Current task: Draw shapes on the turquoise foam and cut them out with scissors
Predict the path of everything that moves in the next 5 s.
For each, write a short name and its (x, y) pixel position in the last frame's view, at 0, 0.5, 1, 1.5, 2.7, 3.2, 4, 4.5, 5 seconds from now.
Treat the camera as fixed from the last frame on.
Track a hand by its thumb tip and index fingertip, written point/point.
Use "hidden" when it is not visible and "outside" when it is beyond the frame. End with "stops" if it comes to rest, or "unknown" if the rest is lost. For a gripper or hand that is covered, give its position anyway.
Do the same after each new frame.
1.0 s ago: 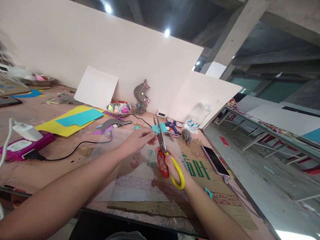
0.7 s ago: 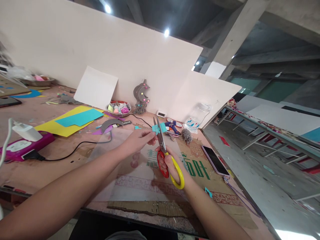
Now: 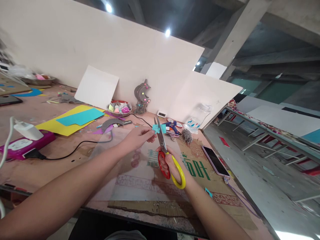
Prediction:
small turquoise foam piece: (158, 129) (157, 128) (153, 128) stops
left hand: (156, 131)/(154, 140) (154, 128)/(151, 137) (152, 125)/(149, 134) (151, 124)/(148, 133) (156, 131)/(150, 132) (156, 130)/(151, 133) (155, 128)/(150, 132) stops

